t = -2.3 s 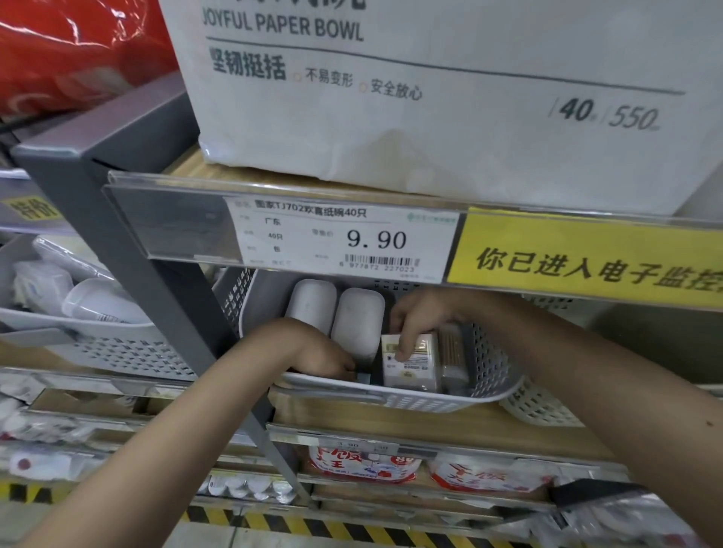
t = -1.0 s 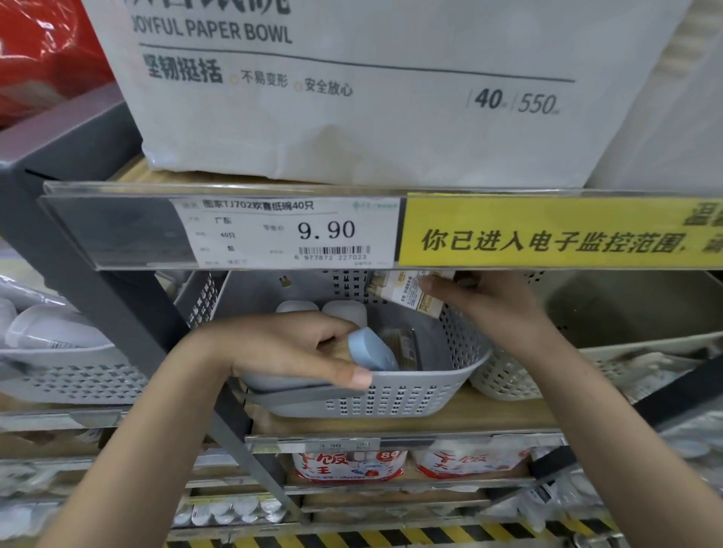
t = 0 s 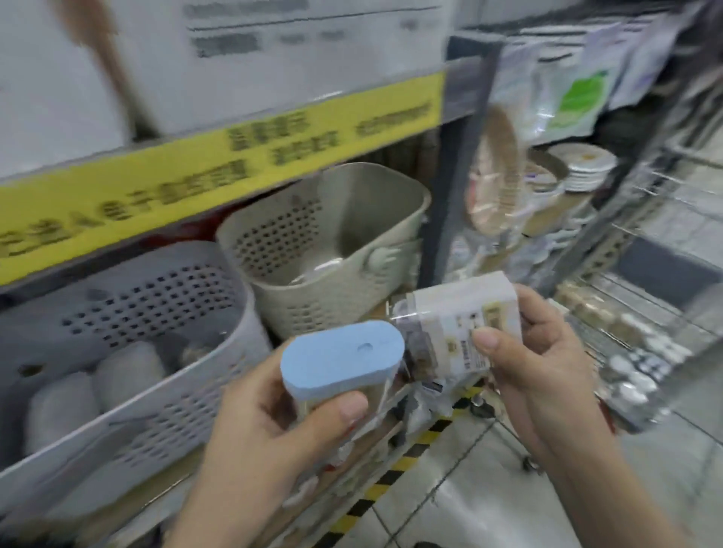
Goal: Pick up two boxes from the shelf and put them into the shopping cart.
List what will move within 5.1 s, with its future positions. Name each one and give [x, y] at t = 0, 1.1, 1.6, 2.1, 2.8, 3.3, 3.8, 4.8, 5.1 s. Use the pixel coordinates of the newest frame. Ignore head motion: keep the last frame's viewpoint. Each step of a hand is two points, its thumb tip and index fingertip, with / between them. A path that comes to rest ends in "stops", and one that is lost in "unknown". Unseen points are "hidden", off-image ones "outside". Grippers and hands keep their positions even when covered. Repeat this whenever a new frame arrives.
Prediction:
toothpick box with blue lid: [341, 379] [636, 270] [629, 288] [622, 316] hidden hidden [663, 354] stops
clear box with white and yellow label: [458, 328] [722, 306] outside [683, 315] hidden hidden hidden [628, 323] [627, 337]
left hand: [413, 465]/[382, 351] [648, 269]/[640, 262] [637, 293]/[635, 282] [627, 320]/[625, 312] unknown
right hand: [489, 352]/[476, 293] outside/[696, 330] [710, 308]/[686, 328] [650, 333]/[667, 335] unknown

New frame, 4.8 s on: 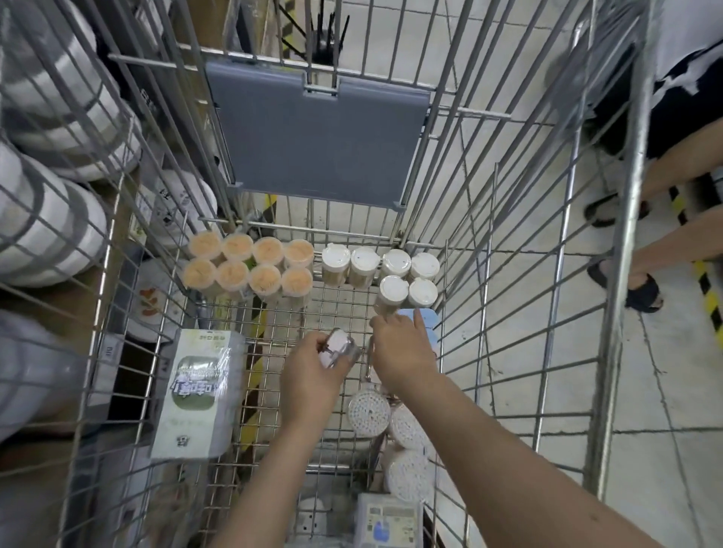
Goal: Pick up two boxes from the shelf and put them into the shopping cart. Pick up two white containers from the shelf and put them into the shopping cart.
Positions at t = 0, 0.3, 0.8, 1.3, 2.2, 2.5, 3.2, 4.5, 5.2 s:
clear box with white and yellow label: [337, 349] [353, 356] [355, 368] stops
left hand: [355, 349]/[340, 343] [358, 361]/[346, 347] [353, 367]/[345, 355] [281, 498]/[283, 469] unknown
right hand: [383, 340]/[377, 314] [388, 353]/[377, 327] [398, 394]/[401, 359] [381, 531]/[372, 480] unknown

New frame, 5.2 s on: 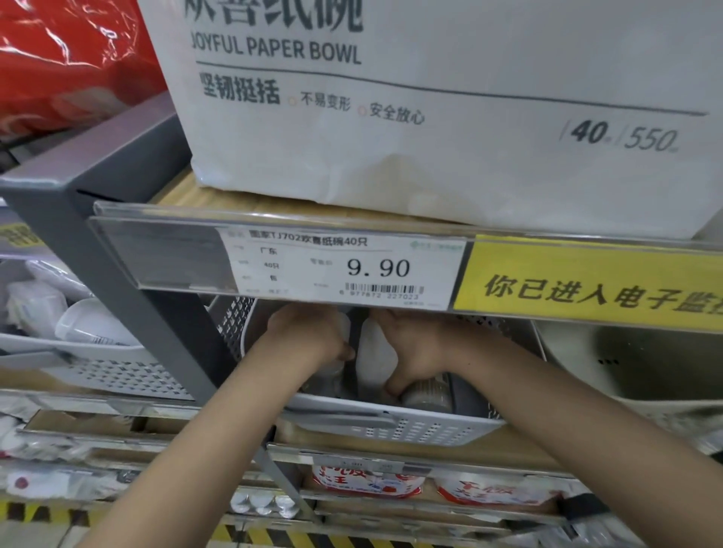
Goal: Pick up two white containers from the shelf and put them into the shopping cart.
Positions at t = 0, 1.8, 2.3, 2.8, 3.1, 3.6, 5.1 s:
white rounded rectangular container: [329, 350] hidden outside outside outside outside outside
white rounded rectangular container: [376, 359] outside hidden outside outside outside outside
right hand: [385, 393]/[375, 323] outside unknown

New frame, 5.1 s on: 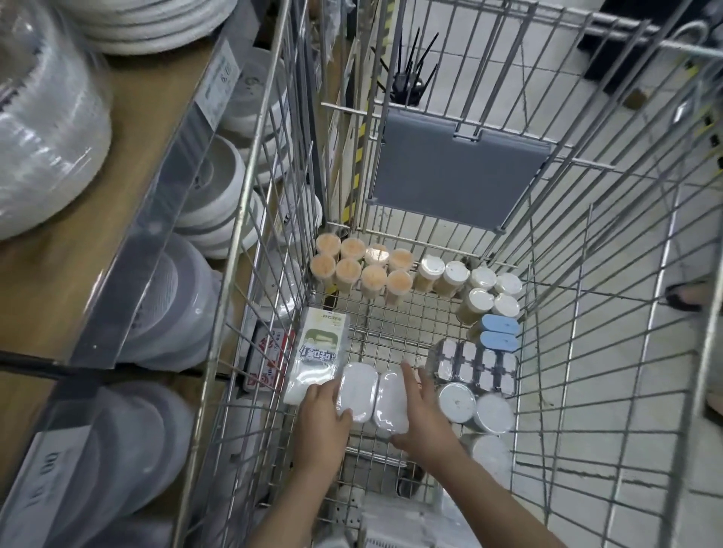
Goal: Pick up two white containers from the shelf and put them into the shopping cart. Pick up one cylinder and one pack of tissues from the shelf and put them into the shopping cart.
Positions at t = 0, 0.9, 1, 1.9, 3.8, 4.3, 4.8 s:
right hand: [391, 434]/[405, 356] outside unknown

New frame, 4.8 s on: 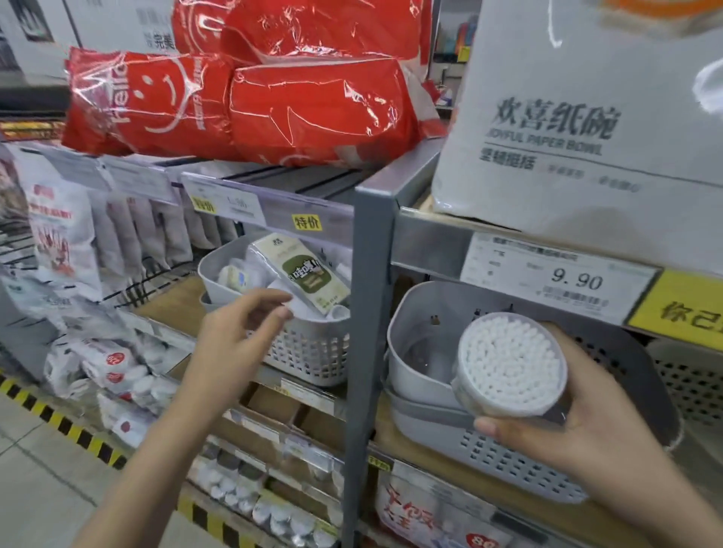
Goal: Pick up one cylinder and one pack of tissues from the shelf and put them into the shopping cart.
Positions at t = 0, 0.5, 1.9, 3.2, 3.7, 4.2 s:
cylindrical cotton swab tub: [508, 367] [360, 396] [281, 462] outside hidden hidden
green and white tissue pack: [299, 273] [299, 273] [260, 236] outside hidden hidden
left hand: [292, 308]/[295, 301] [284, 294]/[288, 271] [238, 207]/[242, 210] [297, 491]/[352, 455] outside unknown
right hand: [456, 447]/[491, 330] [296, 457]/[337, 359] [213, 511]/[271, 420] outside unknown

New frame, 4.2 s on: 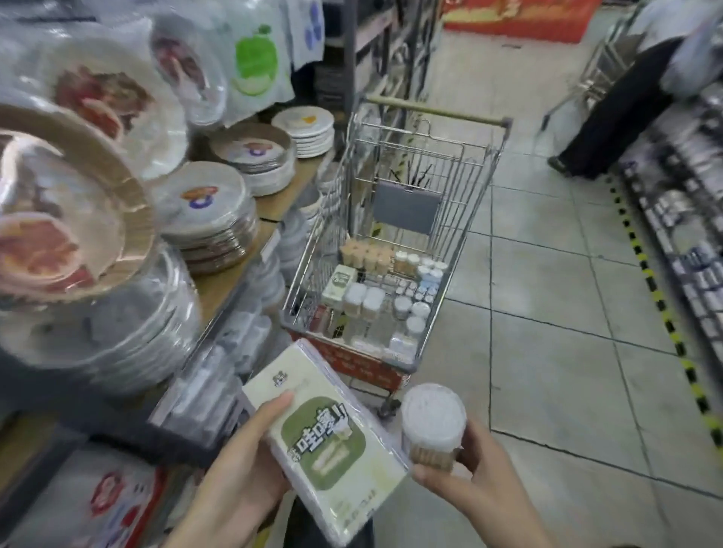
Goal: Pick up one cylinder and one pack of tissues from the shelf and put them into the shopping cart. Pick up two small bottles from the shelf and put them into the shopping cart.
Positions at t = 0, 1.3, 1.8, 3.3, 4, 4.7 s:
cylindrical cotton swab tub: [433, 426] [399, 299] [389, 310] [397, 317] [397, 317] hidden
green and white tissue pack: [325, 441] [341, 267] [341, 280] [340, 269] [338, 277] [338, 277]
left hand: [296, 398]/[322, 390] [352, 246]/[342, 246] [348, 259]/[342, 256] [346, 273]/[344, 268] [339, 283]/[340, 276] outside
right hand: [407, 490]/[424, 409] [382, 309]/[398, 292] [377, 314]/[393, 302] [395, 313]/[403, 307] [392, 309]/[391, 301] [245, 525]/[221, 507]

